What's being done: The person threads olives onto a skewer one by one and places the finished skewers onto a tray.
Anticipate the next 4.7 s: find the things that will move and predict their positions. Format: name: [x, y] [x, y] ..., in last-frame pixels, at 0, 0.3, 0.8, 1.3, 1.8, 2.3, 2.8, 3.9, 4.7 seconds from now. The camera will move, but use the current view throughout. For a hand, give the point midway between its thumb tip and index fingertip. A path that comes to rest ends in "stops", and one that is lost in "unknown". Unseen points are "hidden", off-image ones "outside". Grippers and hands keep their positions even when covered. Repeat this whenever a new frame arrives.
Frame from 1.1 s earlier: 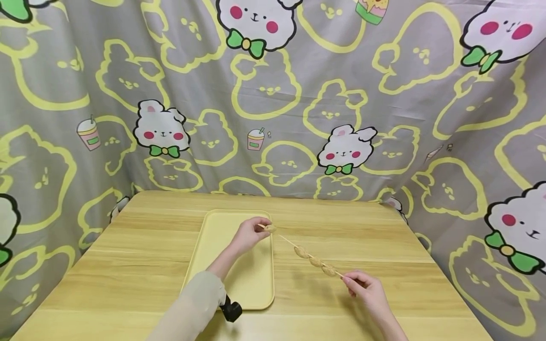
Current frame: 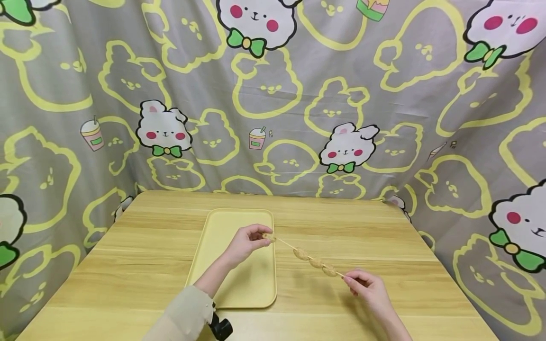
wooden skewer with olives: [315, 262] [315, 263] [315, 265] [313, 264] [309, 263] [306, 263] [302, 264] [281, 260] [252, 237]
yellowish olive: [269, 236] [269, 236] [271, 238] [274, 242] [278, 245] [276, 246] [273, 246] [264, 233] [244, 213]
left hand: [271, 239] [272, 239] [273, 240] [276, 241] [279, 246] [278, 248] [274, 248] [240, 238] [186, 280]
right hand: [346, 282] [346, 283] [347, 283] [343, 283] [339, 281] [335, 281] [332, 282] [302, 293] [260, 268]

